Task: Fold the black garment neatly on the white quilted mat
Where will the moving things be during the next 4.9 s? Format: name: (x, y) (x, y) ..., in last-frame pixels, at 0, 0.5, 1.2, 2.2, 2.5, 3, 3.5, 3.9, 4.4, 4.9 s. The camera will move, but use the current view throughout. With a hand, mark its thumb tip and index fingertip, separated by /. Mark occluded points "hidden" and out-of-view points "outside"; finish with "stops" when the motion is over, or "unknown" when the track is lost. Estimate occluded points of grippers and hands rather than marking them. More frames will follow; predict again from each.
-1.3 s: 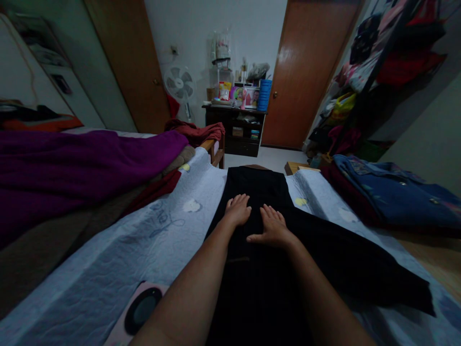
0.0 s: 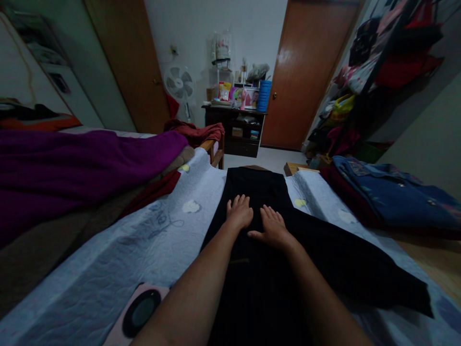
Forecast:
left hand: (250, 208)/(249, 198) (251, 208)/(249, 198) (251, 209)/(250, 198) (250, 208)/(249, 198) (250, 207)/(249, 198) (250, 207)/(249, 198) (250, 207)/(249, 198) (250, 208)/(251, 199) (254, 212)/(262, 203) (264, 202)/(265, 195)
right hand: (248, 234)/(260, 210) (246, 235)/(260, 210) (268, 224)/(268, 218) (263, 212)/(267, 203) (263, 211)/(268, 201) (262, 212)/(267, 202) (263, 211)/(273, 198) (260, 210)/(265, 200) (265, 211)/(268, 198) (267, 210)/(269, 198)

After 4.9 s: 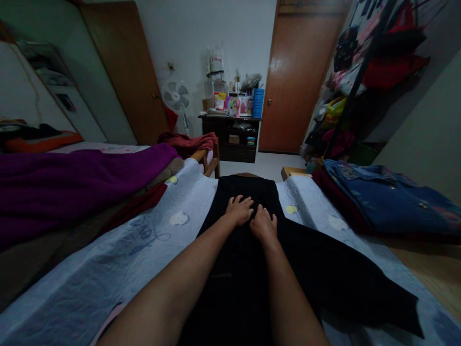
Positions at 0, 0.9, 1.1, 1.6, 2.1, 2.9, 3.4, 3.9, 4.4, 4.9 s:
left hand: (253, 210)/(255, 202) (242, 195)/(232, 186) (243, 194)/(233, 185) (243, 198)/(236, 185) (253, 225)/(247, 212) stops
right hand: (255, 219)/(259, 205) (255, 220)/(259, 206) (255, 220)/(259, 206) (254, 220)/(257, 207) (263, 214)/(262, 205) (263, 211)/(261, 207) (254, 196)/(262, 190) (254, 193)/(264, 185) (256, 191)/(266, 185) (250, 196)/(247, 189)

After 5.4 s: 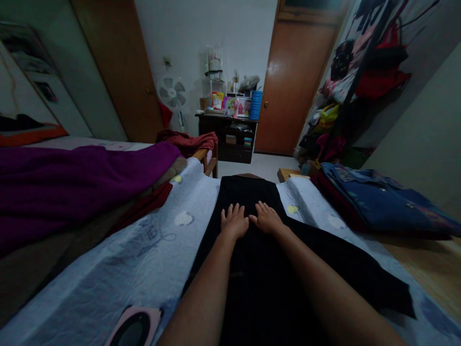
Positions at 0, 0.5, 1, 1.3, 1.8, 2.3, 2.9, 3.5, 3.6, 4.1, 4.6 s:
black long-sleeved garment: (255, 259) (254, 264) (254, 270) (255, 272) (254, 272) (254, 272) (256, 266) (257, 262) stops
left hand: (246, 217)/(243, 207) (247, 218)/(242, 207) (247, 217)/(243, 207) (247, 218)/(243, 206) (247, 217)/(243, 207) (247, 217)/(243, 207) (245, 214)/(238, 204) (246, 206)/(236, 195) (245, 204)/(234, 192) (244, 196)/(234, 186) (241, 193)/(234, 184)
right hand: (249, 216)/(256, 205) (264, 224)/(275, 215) (271, 230)/(279, 219) (253, 238)/(257, 223) (266, 246)/(273, 229) (259, 229)/(258, 216) (253, 231)/(256, 219) (253, 230)/(256, 219) unknown

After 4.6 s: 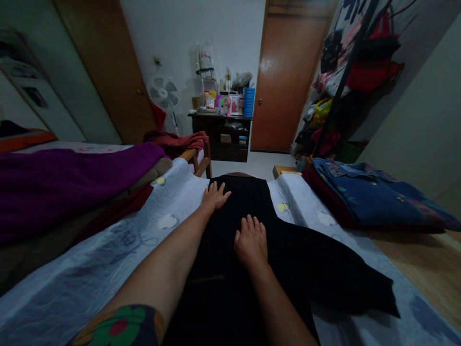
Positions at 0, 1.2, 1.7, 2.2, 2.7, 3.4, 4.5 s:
left hand: (230, 192)/(223, 183) (229, 194)/(225, 187) (233, 196)/(224, 186) (234, 200)/(229, 199) (240, 209)/(236, 197) (242, 212)/(245, 205) (243, 208)/(248, 208)

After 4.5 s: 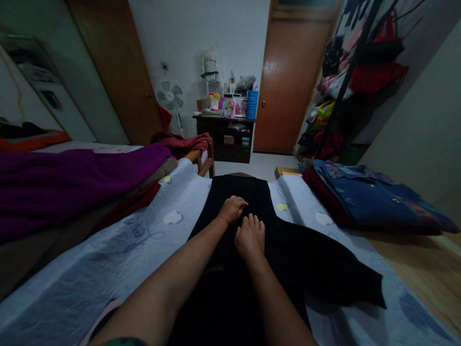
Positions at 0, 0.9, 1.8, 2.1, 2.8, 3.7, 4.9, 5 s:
left hand: (244, 207)/(249, 207) (248, 204)/(245, 202) (241, 198)/(233, 193) (245, 203)/(234, 195) stops
right hand: (240, 228)/(245, 217) (241, 227)/(245, 217) (241, 228)/(245, 218) (250, 223)/(251, 225) (251, 223)/(259, 218) (250, 223)/(263, 213) (241, 238)/(247, 223) (241, 238)/(248, 223)

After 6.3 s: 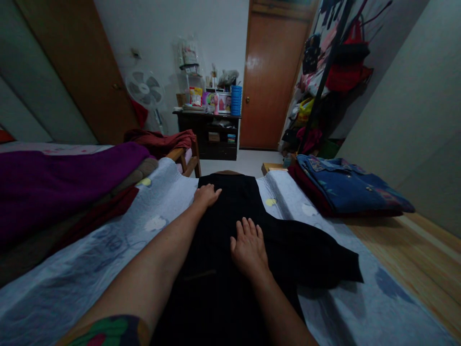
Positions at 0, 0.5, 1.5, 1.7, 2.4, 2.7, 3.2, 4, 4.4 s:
black long-sleeved garment: (233, 259) (233, 258) (233, 259) (233, 258) (231, 262) (232, 265) (229, 279) (231, 297) (232, 295)
left hand: (221, 190)/(214, 189) (216, 191)/(211, 184) (214, 191)/(214, 191) (213, 192)/(213, 191) (215, 202)/(216, 194) (218, 210)/(220, 203) (224, 247)/(211, 226) (223, 262)/(209, 238) (223, 262)/(208, 239)

